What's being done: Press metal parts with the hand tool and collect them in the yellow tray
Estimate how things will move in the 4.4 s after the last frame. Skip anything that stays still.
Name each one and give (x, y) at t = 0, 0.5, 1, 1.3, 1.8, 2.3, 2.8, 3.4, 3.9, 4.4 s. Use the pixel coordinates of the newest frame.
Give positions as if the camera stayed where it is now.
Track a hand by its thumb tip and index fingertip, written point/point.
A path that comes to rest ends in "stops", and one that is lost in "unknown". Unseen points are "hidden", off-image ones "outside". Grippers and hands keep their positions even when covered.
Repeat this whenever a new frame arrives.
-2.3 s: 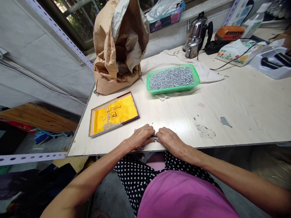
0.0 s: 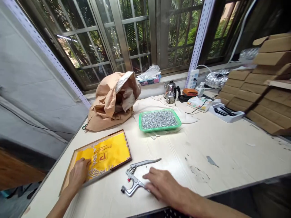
silver hand press pliers: (136, 178) (137, 178) (136, 180) (137, 181) (137, 180) (138, 180) (137, 180) (138, 181) (138, 185) (138, 187)
small metal pin: hidden hidden hidden hidden (127, 183) (125, 188) (128, 185) (128, 189) (129, 195) (130, 199)
left hand: (90, 163)/(91, 166) (112, 179)/(114, 179) (115, 191)/(117, 193) (117, 190)/(119, 190) (129, 185)/(127, 187) (125, 186)/(122, 189) (130, 186)/(128, 189) (131, 188)/(128, 194) (133, 196)/(128, 202) (135, 199)/(128, 206)
right hand: (148, 185)/(144, 179) (151, 193)/(151, 193) (147, 196)/(151, 191) (148, 197)/(145, 188) (153, 184)/(152, 188) (147, 212)/(141, 214) (152, 189)/(151, 182) (157, 184)/(154, 189) (154, 189)/(154, 187) (151, 198)/(142, 165)

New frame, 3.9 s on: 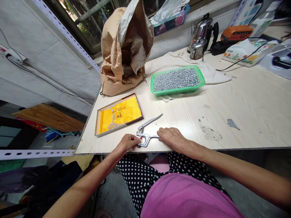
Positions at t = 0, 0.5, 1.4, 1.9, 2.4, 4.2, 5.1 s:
silver hand press pliers: (147, 134) (147, 136) (153, 138) (157, 132) (156, 132) (140, 138) (144, 136)
left hand: (143, 141)/(140, 144) (144, 142)/(139, 146) (155, 140)/(155, 128) (159, 136)/(158, 131) (158, 136)/(157, 128) (112, 115)/(113, 116) (139, 140)/(138, 141)
right hand: (161, 138)/(160, 137) (157, 144)/(151, 122) (158, 141)/(152, 123) (162, 135)/(163, 130) (161, 136)/(161, 126) (155, 117)/(153, 118) (156, 139)/(154, 142)

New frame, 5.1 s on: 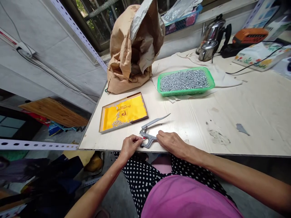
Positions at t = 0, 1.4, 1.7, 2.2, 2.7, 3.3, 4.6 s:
silver hand press pliers: (149, 136) (152, 138) (155, 137) (164, 137) (164, 135) (150, 136) (152, 131)
left hand: (144, 139)/(143, 140) (145, 143)/(142, 147) (156, 140)/(156, 132) (166, 140)/(165, 130) (167, 138)/(162, 137) (171, 149)/(174, 145) (120, 116)/(121, 115)
right hand: (162, 139)/(159, 142) (162, 140)/(156, 124) (162, 139)/(155, 126) (167, 138)/(167, 130) (166, 136)/(168, 135) (163, 121)/(164, 121) (155, 136)/(155, 133)

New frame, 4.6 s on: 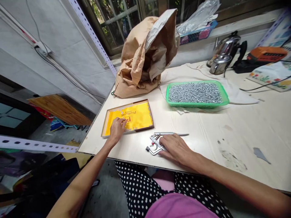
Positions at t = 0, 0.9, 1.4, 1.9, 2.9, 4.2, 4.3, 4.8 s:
silver hand press pliers: (158, 143) (162, 143) (163, 136) (168, 146) (165, 144) (163, 146) (163, 148) (162, 150)
small metal pin: hidden hidden hidden hidden (157, 148) (156, 152) (156, 154) (156, 156)
left hand: (125, 121)/(125, 120) (123, 121)/(123, 122) (121, 118)/(121, 121) (121, 118)/(121, 120) (159, 148)/(156, 149) (164, 157)/(155, 156) (164, 158)/(154, 158) (162, 160)/(157, 162)
right hand: (160, 149)/(161, 146) (168, 147)/(167, 149) (151, 144)/(151, 147) (161, 117)/(157, 118) (176, 150)/(176, 152) (176, 151)/(174, 153) (174, 154)/(174, 151) (173, 156)/(168, 135)

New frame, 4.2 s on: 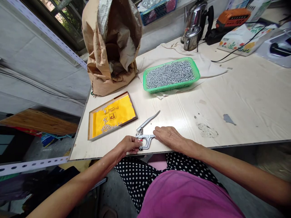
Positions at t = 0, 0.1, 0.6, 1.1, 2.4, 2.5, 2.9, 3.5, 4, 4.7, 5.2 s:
silver hand press pliers: (147, 135) (147, 137) (146, 138) (146, 138) (154, 135) (153, 134) (139, 140) (140, 139) stops
left hand: (147, 144)/(140, 146) (147, 146)/(140, 147) (146, 147)/(142, 151) (143, 146)/(139, 150) (156, 137)/(154, 137) (156, 139)/(154, 134) (162, 153)/(163, 143) (166, 159)/(162, 146) (106, 121)/(108, 121) (124, 135)/(126, 136) (129, 142)/(129, 143)
right hand: (158, 136)/(157, 138) (157, 140)/(157, 137) (156, 141)/(150, 123) (156, 139)/(150, 129) (157, 135)/(158, 136) (157, 137)/(157, 131) (154, 124)/(155, 123) (129, 149)/(132, 149) (150, 66)/(149, 61) (150, 143)/(152, 143) (151, 143)/(151, 146)

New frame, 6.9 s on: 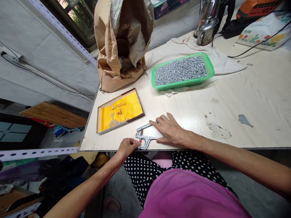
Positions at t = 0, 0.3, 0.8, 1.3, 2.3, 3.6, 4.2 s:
silver hand press pliers: (146, 136) (146, 136) (156, 135) (159, 131) (142, 134) stops
left hand: (143, 142)/(140, 146) (140, 141)/(139, 143) (156, 141)/(157, 125) (160, 136)/(157, 133) (161, 147)/(164, 143) (160, 148)/(164, 144) (130, 141)/(133, 140)
right hand: (157, 139)/(151, 122) (157, 138)/(156, 131) (161, 142)/(158, 126) (162, 134)/(164, 132) (150, 123)/(149, 124) (140, 127)/(136, 128) (152, 140)/(152, 139)

